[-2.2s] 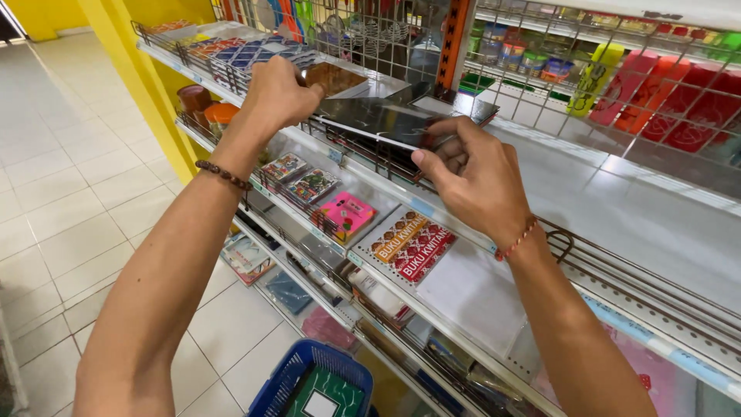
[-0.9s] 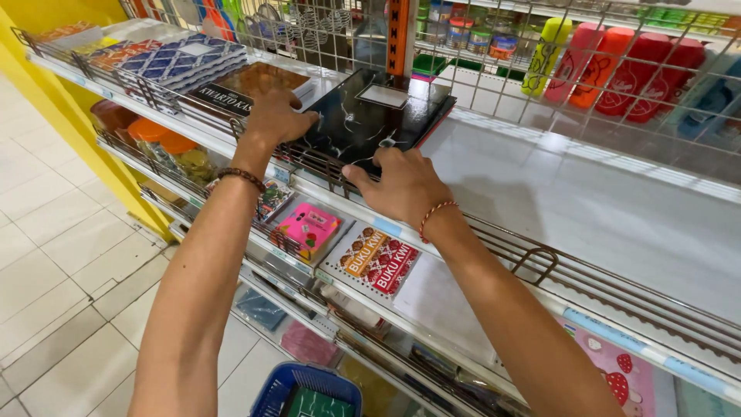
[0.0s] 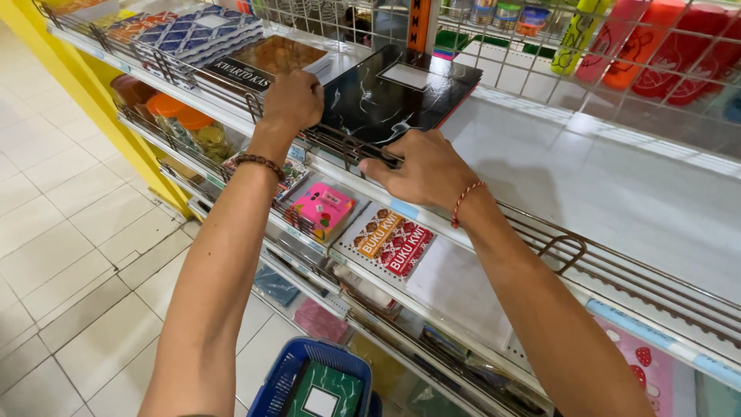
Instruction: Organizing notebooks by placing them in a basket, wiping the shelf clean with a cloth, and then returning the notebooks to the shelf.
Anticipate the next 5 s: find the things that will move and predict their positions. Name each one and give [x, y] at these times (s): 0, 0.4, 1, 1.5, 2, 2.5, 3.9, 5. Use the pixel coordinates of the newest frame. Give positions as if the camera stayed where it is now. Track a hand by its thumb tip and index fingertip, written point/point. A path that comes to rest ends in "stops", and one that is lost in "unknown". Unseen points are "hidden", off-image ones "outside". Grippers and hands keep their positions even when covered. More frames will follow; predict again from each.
green marbled notebook: [322, 397] [322, 397] [322, 397] [322, 397] [322, 397] [322, 397] [322, 397] [272, 391]
left hand: [319, 88]/[317, 91] [320, 87]/[316, 93] [317, 86]/[314, 93] [317, 88]/[314, 94] [290, 108]/[280, 88] [299, 351]/[289, 334] outside outside
right hand: [364, 169]/[385, 173] [363, 172]/[387, 177] [363, 177]/[383, 173] [369, 179]/[386, 175] [378, 144]/[394, 125] [363, 308]/[351, 302] outside outside

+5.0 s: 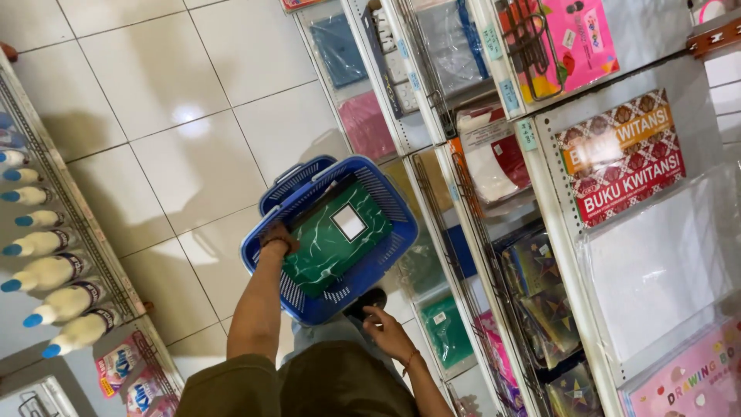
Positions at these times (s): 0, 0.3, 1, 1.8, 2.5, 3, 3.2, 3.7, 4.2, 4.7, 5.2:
green marbled notebook: [335, 240] [336, 242] [348, 250] [354, 296] [354, 296] [354, 296] [354, 296] [354, 275] [353, 259] [385, 333] [401, 370]
blue and white striped batik notebook: hidden hidden hidden [328, 223] [309, 249] [357, 267] [363, 265] [369, 271] stops
left hand: [297, 239]/[273, 218] [292, 235]/[282, 225] [317, 251]/[309, 242] [291, 247]/[282, 244] [259, 269]/[257, 270] [320, 283]/[314, 278] [322, 280]/[314, 275] [310, 250]/[301, 238] [319, 258]/[302, 251] [304, 265]/[296, 261] [287, 288]/[279, 285]
right hand: [364, 325]/[364, 309] [366, 324]/[364, 308] [363, 323]/[361, 309] [366, 326]/[363, 311] [357, 323]/[355, 305] [361, 331]/[358, 311] [365, 332]/[362, 312] [377, 333]/[375, 314] [380, 330]/[378, 312] [374, 330]/[373, 310] [364, 337]/[362, 307]

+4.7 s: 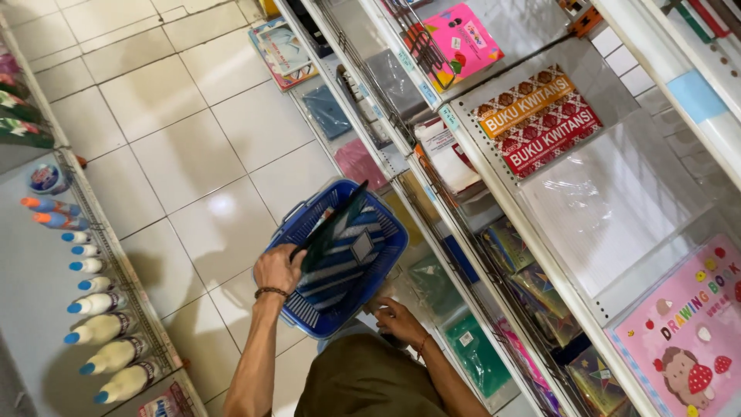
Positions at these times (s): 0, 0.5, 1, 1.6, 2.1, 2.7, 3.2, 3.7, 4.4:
green marbled notebook: [332, 229] [342, 246] [356, 223] [714, 105] outside outside outside outside outside
left hand: [303, 251]/[298, 251] [290, 265]/[285, 268] [272, 254]/[277, 250] [313, 194]/[319, 150] outside outside outside outside outside
right hand: [377, 313]/[376, 300] [363, 310]/[361, 291] [381, 296]/[379, 274] [514, 301]/[572, 226] outside outside outside outside outside

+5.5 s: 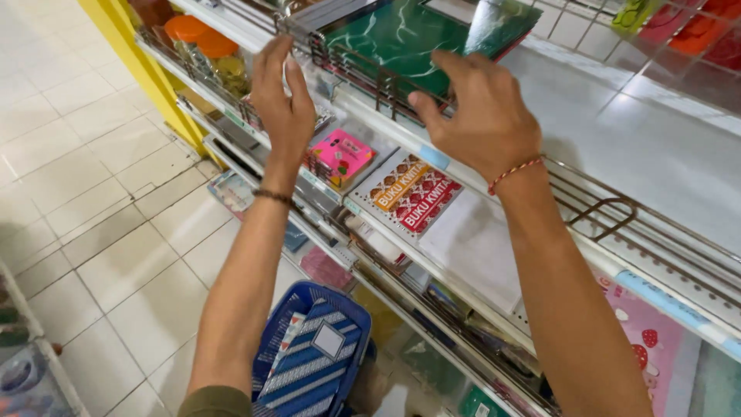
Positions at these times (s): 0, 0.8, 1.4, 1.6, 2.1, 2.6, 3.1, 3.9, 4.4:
blue and white striped batik notebook: [313, 359] [313, 359] [250, 342] [265, 343] [253, 338] [239, 353] outside [368, 89] [393, 31]
left hand: [295, 62]/[296, 42] [273, 396]/[263, 384] [283, 380]/[268, 369] [287, 379]/[282, 378] [295, 379]/[289, 377] [255, 392]/[258, 397] [178, 408]/[186, 395] [242, 96]/[266, 101] [277, 7]/[277, 18]
right hand: [414, 103]/[432, 61] [302, 324]/[294, 320] [318, 407]/[314, 391] [325, 400]/[325, 387] [325, 395]/[324, 384] [319, 385]/[329, 354] [316, 370]/[329, 304] [440, 184]/[457, 127] [432, 72]/[440, 69]

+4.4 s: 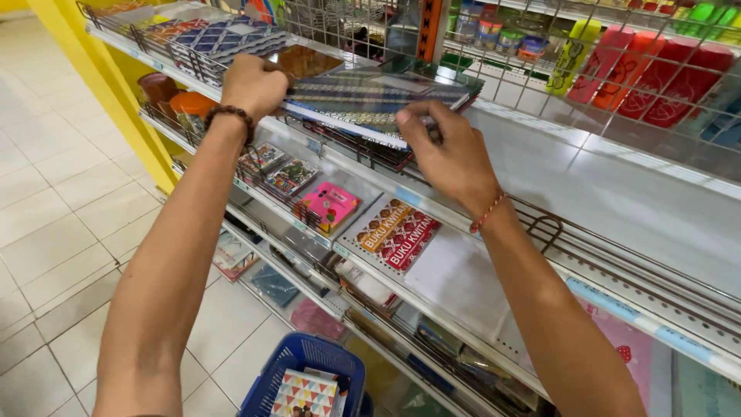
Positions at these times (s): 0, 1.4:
blue and white striped batik notebook: [373, 96] [394, 94]
left hand: [284, 80]/[283, 89] [316, 82]/[316, 77]
right hand: [402, 118]/[409, 118] [389, 133]/[391, 137]

